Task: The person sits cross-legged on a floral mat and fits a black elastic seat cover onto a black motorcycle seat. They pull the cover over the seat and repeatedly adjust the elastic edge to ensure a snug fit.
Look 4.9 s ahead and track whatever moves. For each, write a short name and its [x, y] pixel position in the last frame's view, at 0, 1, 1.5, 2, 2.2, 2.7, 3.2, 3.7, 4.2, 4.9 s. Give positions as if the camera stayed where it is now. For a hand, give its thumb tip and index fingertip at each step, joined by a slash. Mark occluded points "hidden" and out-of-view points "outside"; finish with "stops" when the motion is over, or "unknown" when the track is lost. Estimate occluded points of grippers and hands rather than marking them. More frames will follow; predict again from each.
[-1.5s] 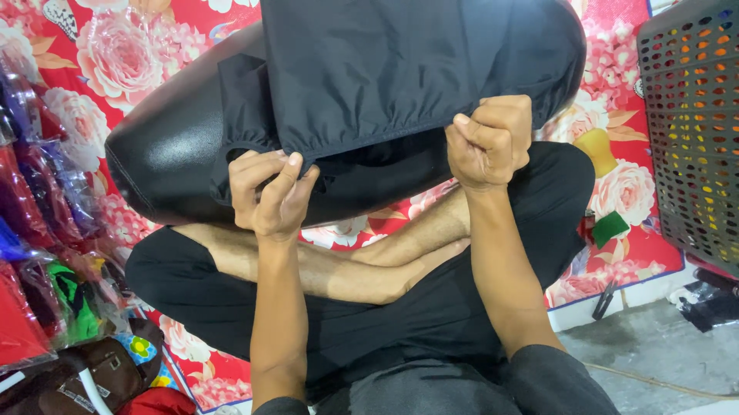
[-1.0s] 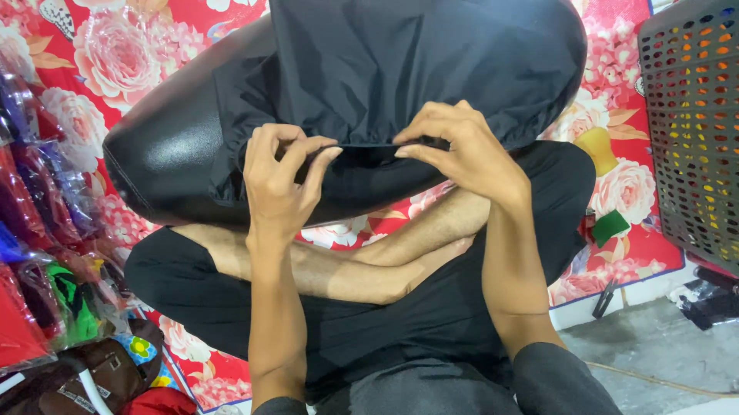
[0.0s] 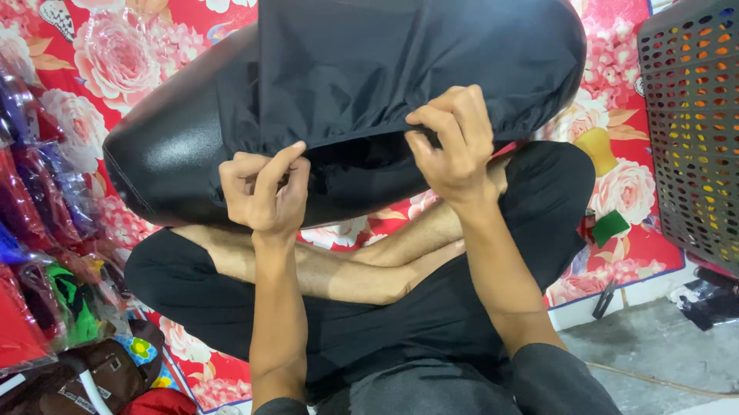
black elastic fabric seat cover: [375, 81] [360, 87] [358, 86] [357, 85] [361, 84] [354, 97] [352, 100] [354, 93] [347, 97] [338, 99]
left hand: [278, 148]/[299, 144] [264, 139]/[274, 145] [268, 141]/[283, 145] [258, 137]/[270, 144] [272, 135]/[278, 143] [304, 154]/[309, 168] [313, 159]/[312, 165] [263, 152]/[294, 146] [362, 145]/[370, 154] [271, 136]/[284, 143]
right hand: [422, 106]/[410, 118] [391, 121]/[386, 133] [424, 98]/[415, 111] [434, 93]/[434, 100] [449, 91]/[453, 100] [430, 119]/[439, 134] [427, 111]/[436, 132] [443, 107]/[438, 121] [401, 135]/[398, 152] [417, 124]/[410, 127]

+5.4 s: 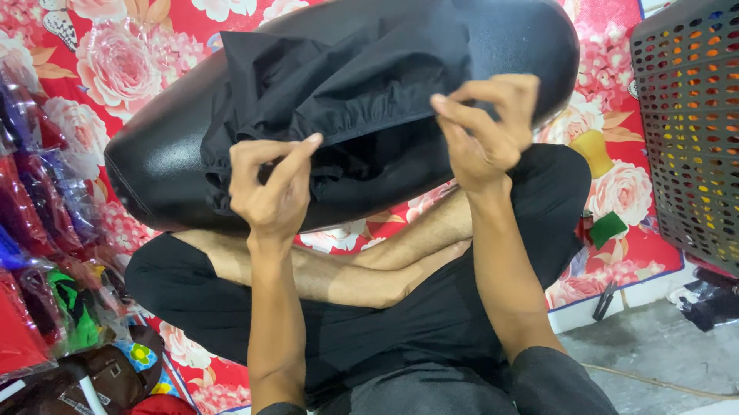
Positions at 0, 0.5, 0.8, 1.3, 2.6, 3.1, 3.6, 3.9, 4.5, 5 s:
left hand: [295, 138]/[313, 139] [308, 147]/[313, 155] [319, 150]/[320, 150] [269, 151]/[288, 151] [274, 155]/[282, 163] [270, 152]/[280, 164] [315, 146]/[318, 141] [313, 150]/[315, 155] [341, 159]/[334, 150] [312, 165]/[327, 157]
right hand: [441, 91]/[437, 101] [415, 107]/[425, 132] [412, 114]/[415, 128] [418, 121]/[412, 123] [392, 126]/[388, 137] [457, 95]/[457, 105] [430, 102]/[424, 102] [407, 124]/[412, 131] [409, 121]/[407, 122] [455, 121]/[442, 140]

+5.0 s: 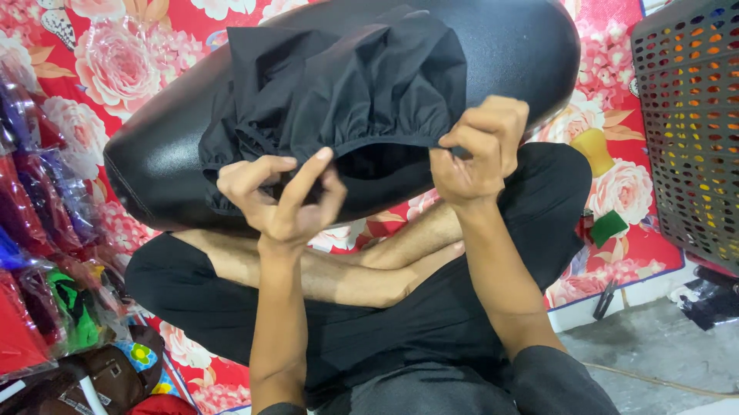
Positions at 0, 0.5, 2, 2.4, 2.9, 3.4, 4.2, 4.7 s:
black elastic fabric seat cover: [335, 104] [323, 106] [318, 102] [311, 102] [318, 98] [326, 98] [320, 101] [318, 113]
left hand: [311, 163]/[326, 155] [311, 149]/[323, 163] [333, 144]/[338, 155] [295, 137]/[305, 143] [268, 144]/[284, 153] [265, 147]/[280, 152] [306, 137]/[313, 132] [358, 164]/[345, 158]
right hand: [454, 118]/[442, 138] [394, 152]/[396, 156] [385, 151]/[384, 142] [367, 144]/[373, 153] [407, 116]/[404, 129] [442, 93]/[440, 112] [394, 106]/[385, 104] [370, 155]/[377, 150]

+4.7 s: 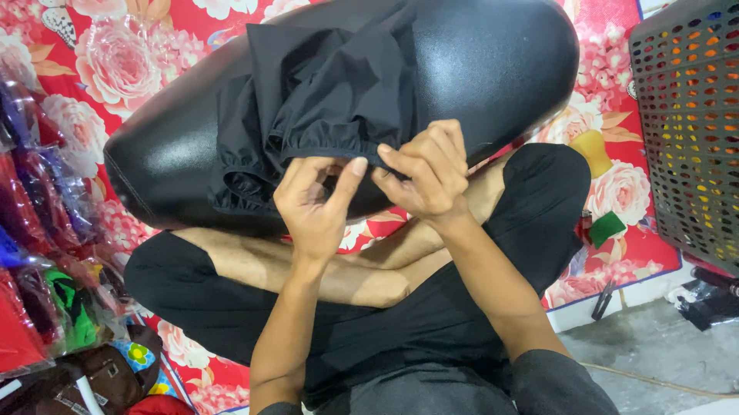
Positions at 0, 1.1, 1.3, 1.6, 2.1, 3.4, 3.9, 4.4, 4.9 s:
black elastic fabric seat cover: [321, 111] [326, 205] [337, 214] [338, 217] [329, 208] [370, 185] [331, 187] [352, 204] [367, 197]
left hand: [361, 162]/[347, 156] [440, 247]/[433, 236] [457, 263]/[448, 248] [465, 275]/[453, 259] [456, 260]/[445, 244] [345, 204]/[342, 200] [224, 184]/[215, 183] [246, 225]/[248, 235] [247, 200]/[246, 227]
right hand: [373, 152]/[380, 148] [463, 242]/[450, 243] [472, 256]/[463, 258] [476, 250]/[473, 257] [465, 242]/[467, 238] [428, 202]/[448, 195] [444, 185]/[460, 184] [468, 218]/[463, 226] [505, 173]/[508, 183]

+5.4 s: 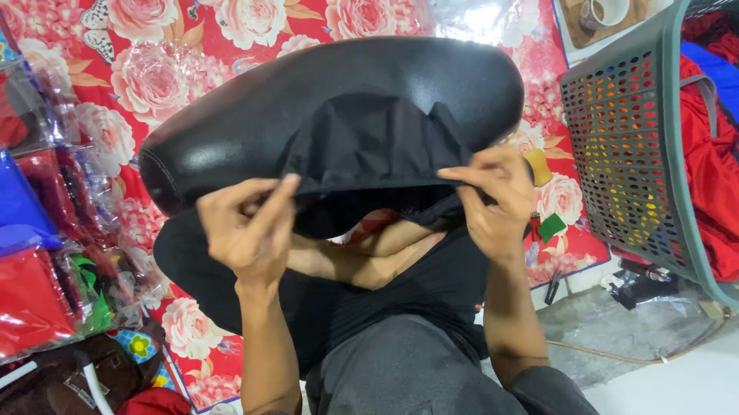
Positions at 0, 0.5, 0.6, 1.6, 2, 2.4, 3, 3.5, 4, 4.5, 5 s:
black elastic fabric seat cover: [372, 161] [373, 153] [378, 155] [399, 158] [397, 158] [391, 158] [398, 157] [403, 162] [402, 168] [398, 143] [355, 157]
left hand: [282, 189]/[298, 181] [402, 217]/[388, 194] [406, 201]/[399, 192] [335, 187]/[352, 194] [322, 187]/[341, 193] [370, 177]/[377, 188] [411, 190]/[408, 187] [436, 200]/[438, 187] [399, 196]/[397, 192] [390, 186]/[386, 185] [252, 143]/[247, 141]
right hand: [451, 172]/[447, 168] [433, 176]/[438, 197] [430, 179]/[436, 198] [469, 169]/[464, 178] [469, 174]/[469, 183] [446, 182]/[449, 175] [432, 183]/[440, 186] [438, 181]/[460, 204] [468, 179]/[475, 165] [465, 164]/[459, 169] [460, 166]/[460, 169]

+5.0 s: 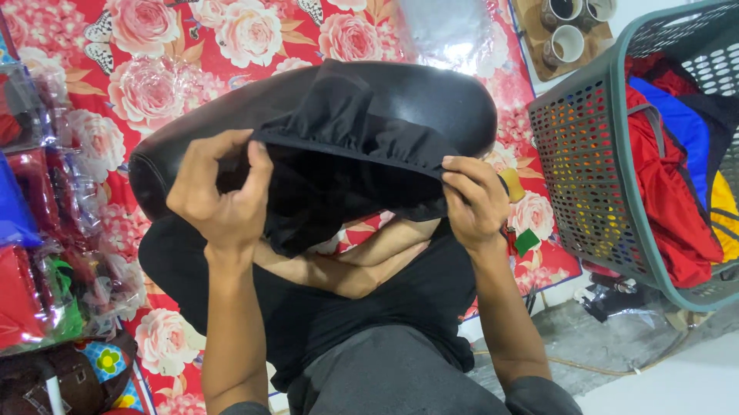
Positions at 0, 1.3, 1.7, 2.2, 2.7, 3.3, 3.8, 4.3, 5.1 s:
black elastic fabric seat cover: [346, 156] [360, 155] [363, 154] [370, 146] [360, 157] [354, 149] [371, 148] [365, 149] [367, 156]
left hand: [253, 138]/[249, 136] [332, 177]/[335, 174] [327, 179]/[337, 179] [344, 184]/[349, 180] [328, 173]/[324, 199] [306, 179]/[330, 173] [411, 187]/[417, 190] [340, 176]/[353, 181] [335, 184]/[342, 194]
right hand: [441, 168]/[441, 171] [376, 216]/[386, 184] [424, 180]/[419, 195] [447, 165]/[445, 177] [431, 180]/[431, 202] [435, 174]/[430, 175] [442, 182]/[427, 188] [443, 185]/[442, 193] [464, 171]/[460, 178]

